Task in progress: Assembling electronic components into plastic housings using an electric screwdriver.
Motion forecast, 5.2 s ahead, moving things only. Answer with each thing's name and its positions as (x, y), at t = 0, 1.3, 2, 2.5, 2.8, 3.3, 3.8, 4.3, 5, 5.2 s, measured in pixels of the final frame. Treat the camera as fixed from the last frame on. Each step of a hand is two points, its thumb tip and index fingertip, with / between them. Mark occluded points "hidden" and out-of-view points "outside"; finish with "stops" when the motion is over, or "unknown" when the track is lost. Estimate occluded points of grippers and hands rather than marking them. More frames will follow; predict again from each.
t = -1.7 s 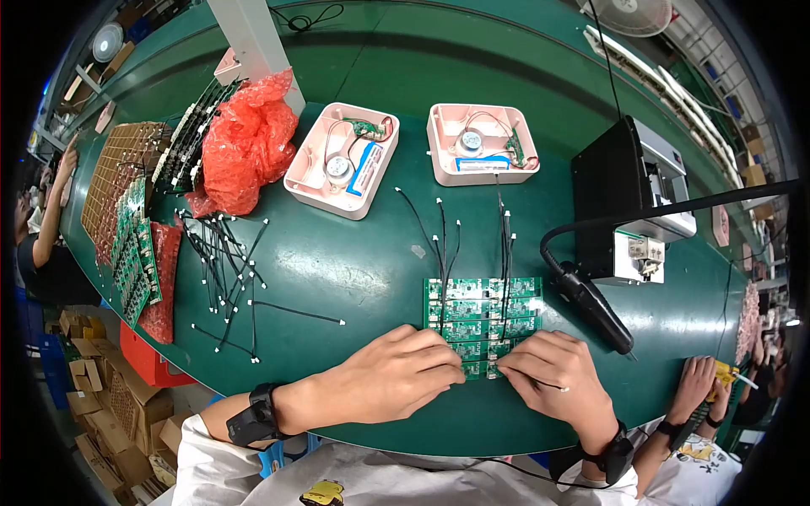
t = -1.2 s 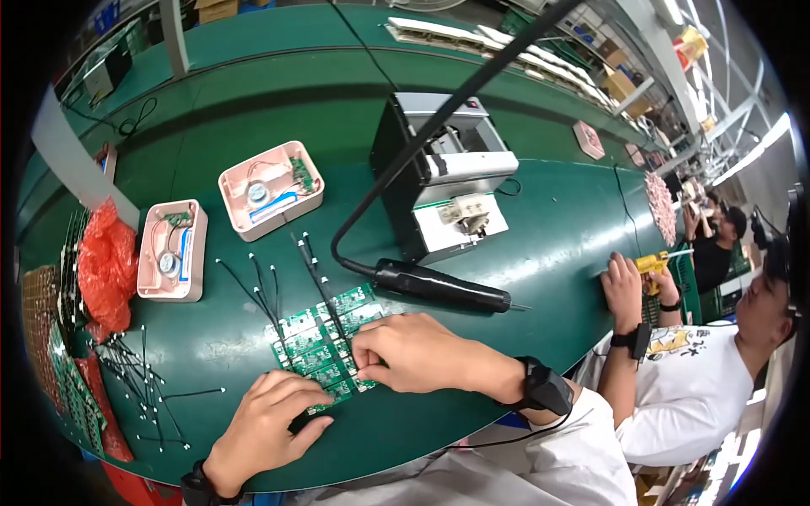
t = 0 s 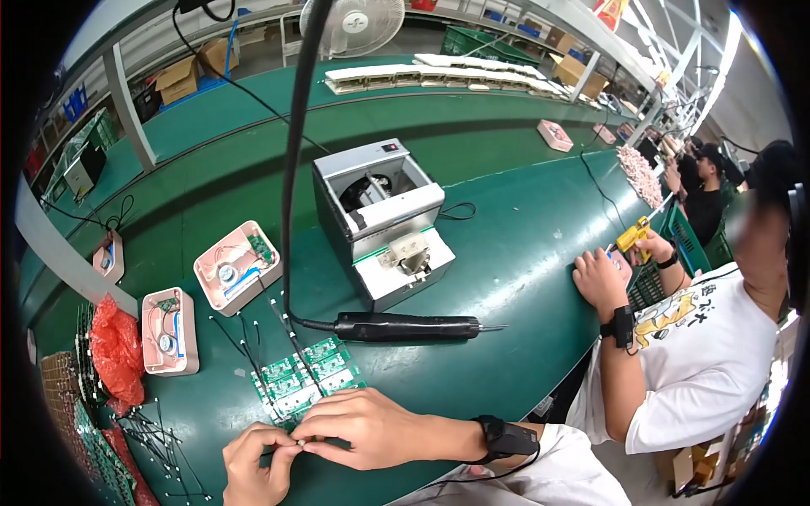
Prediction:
green circuit board panel with cables: (308, 383) (308, 383) (317, 383) (316, 379) (317, 381) (320, 375) (266, 418) hidden hidden hidden
black cable with white connectors: (304, 443) (367, 419) (340, 423) (327, 425) (314, 398) (292, 360) hidden hidden hidden hidden
pink plastic housing: (109, 257) (109, 257) (109, 257) (109, 257) (109, 257) (109, 257) (109, 257) (109, 257) (109, 257) (185, 207)
left hand: (293, 444)/(284, 445) (323, 442)/(312, 432) (320, 445)/(298, 422) (319, 445)/(299, 427) (319, 447)/(297, 427) (323, 442)/(301, 425) (273, 485)/(255, 473) unknown
right hand: (309, 449)/(302, 436) (326, 440)/(321, 432) (328, 428)/(317, 426) (326, 429)/(317, 426) (325, 429)/(322, 424) (327, 425)/(328, 412) (360, 356)/(364, 357) (348, 398)/(356, 396) (416, 347)/(425, 314) (416, 348)/(426, 313)

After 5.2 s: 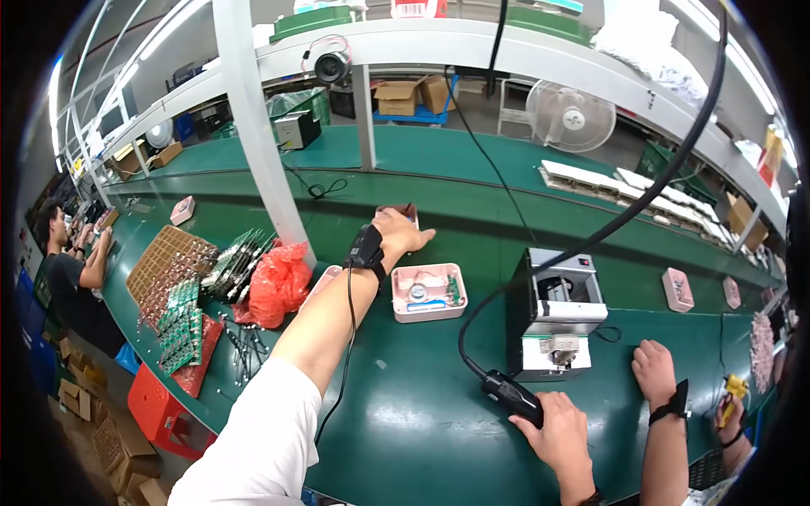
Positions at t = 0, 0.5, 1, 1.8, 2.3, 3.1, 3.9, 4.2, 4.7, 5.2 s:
pink plastic housing: (428, 291) (428, 291) (434, 353) (441, 431) stops
pink plastic housing: (397, 219) (437, 240) (448, 295) (462, 389) (461, 388) (452, 376) (446, 374) (447, 367) (456, 269) (456, 269)
black electric screwdriver: (521, 400) (693, 334) (644, 311) (573, 341) (562, 338) (628, 345) (544, 367) (583, 363) (618, 354) (554, 417)
left hand: (429, 237)/(386, 211) (423, 256)/(408, 210) (426, 321)/(439, 265) (454, 441)/(480, 371) (454, 442)/(481, 373) (452, 426)/(467, 353) (464, 426)/(467, 355) (455, 410)/(457, 349) (454, 446)/(460, 413) (454, 443)/(462, 423)
right hand: (518, 419)/(543, 396) (669, 332)/(655, 324) (619, 312)/(608, 320) (543, 362)/(537, 356) (520, 359)/(524, 356) (627, 353)/(605, 351) (499, 394)/(508, 381) (586, 388)/(568, 366) (626, 366)/(602, 361) (497, 466)/(514, 425)

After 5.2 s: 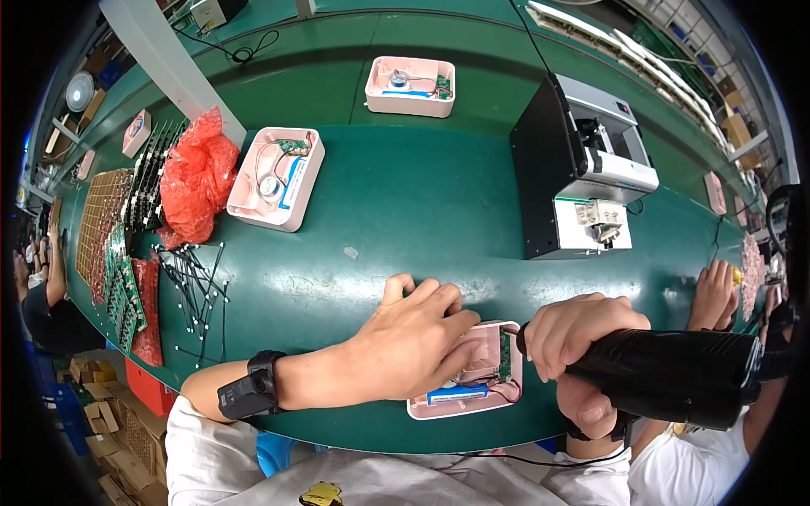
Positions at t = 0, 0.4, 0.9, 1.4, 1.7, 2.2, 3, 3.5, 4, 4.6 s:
pink plastic housing: (276, 177) (276, 177) (276, 177) (276, 177) (276, 177) (276, 177) (324, 181) (468, 328) stops
pink plastic housing: (464, 371) (471, 369) (476, 332) (470, 326) (468, 326) (466, 326) (487, 77) stops
black electric screwdriver: (645, 369) (645, 361) (727, 259) (724, 265) (656, 382) (637, 383) (731, 243) (675, 324) (651, 323) (643, 263)
left hand: (462, 354)/(469, 323) (474, 391)/(478, 319) (460, 366)/(476, 270) (460, 368)/(478, 272) (463, 371)/(480, 273) (472, 371)/(482, 272) (362, 202)/(325, 141) (478, 377)/(485, 284) stops
right hand: (547, 426)/(566, 358) (529, 420)/(554, 362) (727, 260)/(692, 239) (726, 278)/(681, 260) (585, 452)/(587, 377) (577, 449)/(566, 372) (725, 247)/(689, 227) (645, 389)/(608, 314) (583, 376)/(569, 307) (590, 303)/(563, 274)

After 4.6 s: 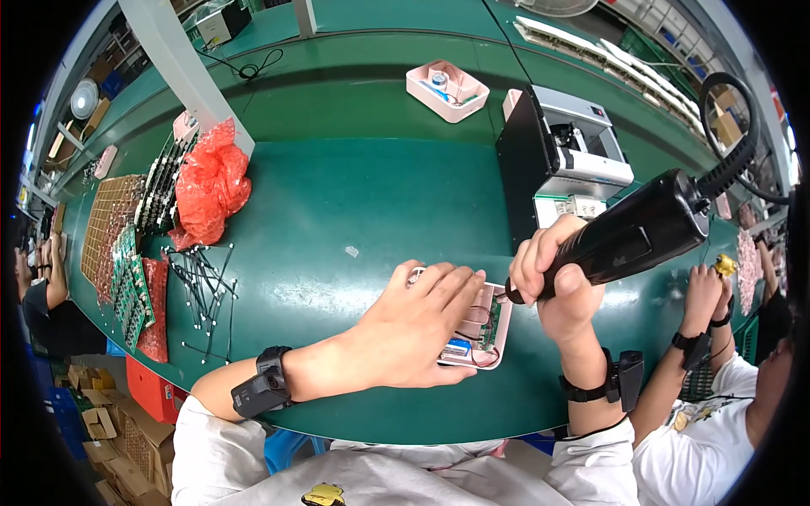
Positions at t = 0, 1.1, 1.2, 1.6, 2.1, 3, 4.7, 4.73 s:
pink plastic housing: (458, 320) (456, 304) (455, 305) (458, 301) (467, 112) stops
pink plastic housing: (185, 125) (185, 125) (185, 125) (185, 125) (185, 125) (185, 125) (324, 96) (332, 107)
black electric screwdriver: (614, 242) (636, 346) (627, 342) (616, 344) (575, 309) (529, 272) stops
green circuit board panel: (132, 301) (132, 301) (132, 301) (132, 301) (132, 301) (115, 293) (423, 355) (424, 357)
left hand: (469, 366)/(477, 275) (469, 350)/(469, 261) (472, 350)/(469, 262) (472, 348)/(475, 260) (355, 203)/(322, 140) (136, 295)/(84, 298) (337, 119)/(290, 94) (337, 132)/(290, 102)
right hand: (561, 274)/(542, 259) (588, 405)/(570, 342) (553, 395)/(548, 340) (546, 408)/(536, 337) (631, 313)/(625, 278) (456, 323)/(457, 314) (447, 351)/(462, 315) (445, 359)/(457, 319)

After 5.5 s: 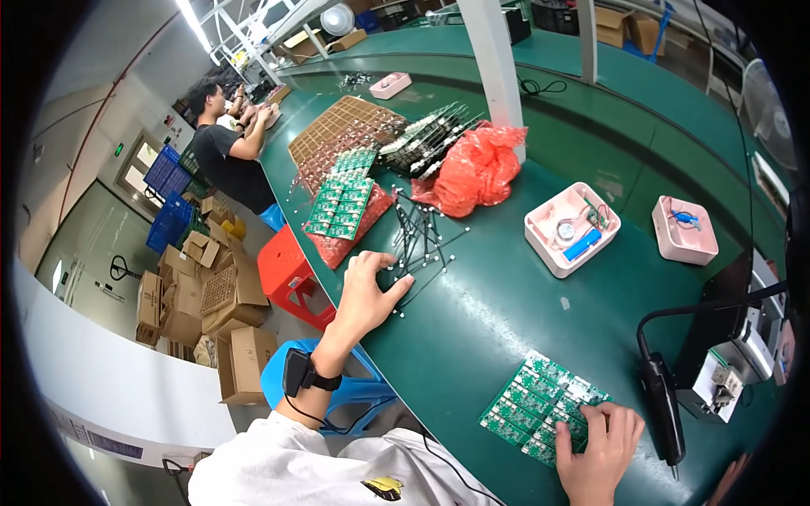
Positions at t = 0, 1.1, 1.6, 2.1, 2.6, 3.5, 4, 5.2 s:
black cable with white connectors: hidden (537, 337) (587, 385) (571, 409) (587, 456) (567, 440) (629, 404) (622, 357)
black cable with white connectors: hidden hidden (559, 374) (538, 379) (539, 416) (532, 420) (481, 350) (467, 364)
left hand: (405, 278)/(392, 259) (461, 312)/(461, 312) (548, 357)/(549, 354) (541, 382)/(538, 370) (547, 418)/(552, 405) (542, 427)/(557, 418) (548, 412)/(563, 386) (540, 406)/(551, 372)
right hand: (564, 424)/(587, 411) (560, 426)/(584, 408) (613, 409)/(622, 395) (583, 414)/(585, 405) (561, 430)/(568, 422) (545, 438)/(559, 430) (568, 418)/(578, 412) (586, 398)/(593, 390)

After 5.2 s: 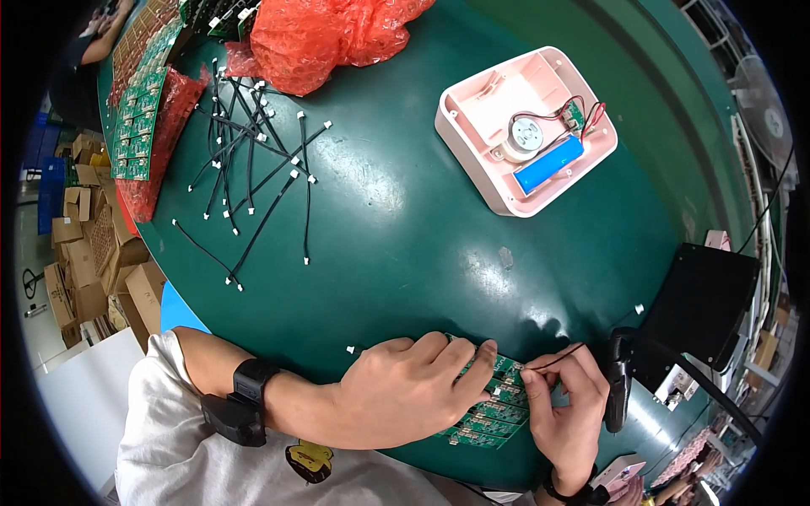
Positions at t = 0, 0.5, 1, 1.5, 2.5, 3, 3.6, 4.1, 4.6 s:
green circuit board panel: (483, 395) (483, 400) (473, 407) (455, 409) (462, 403) (460, 404) (475, 415) (484, 415) (484, 415)
black cable with white connectors: (582, 345) (561, 308) (577, 307) stops
black cable with white connectors: (358, 350) (357, 355) (504, 379) (493, 434) (517, 350) (506, 281) (568, 321) stops
small bunch of black cables: hidden hidden hidden hidden hidden hidden (311, 160) (421, 377) (467, 375)
left hand: (468, 389)/(482, 348) (473, 390)/(483, 345) (453, 407)/(474, 372) (415, 388)/(438, 349) (445, 357)/(444, 340) (410, 246)/(389, 195) (291, 165)/(285, 159) (305, 403)/(323, 391) (397, 397)/(432, 376)
right hand: (526, 375)/(537, 370) (526, 373)/(542, 363) (513, 387)/(517, 383) (488, 376)/(491, 369) (500, 360)/(509, 348) (488, 353)/(500, 346) (520, 362)/(536, 355) (497, 382)/(541, 374) (528, 380)/(538, 388)

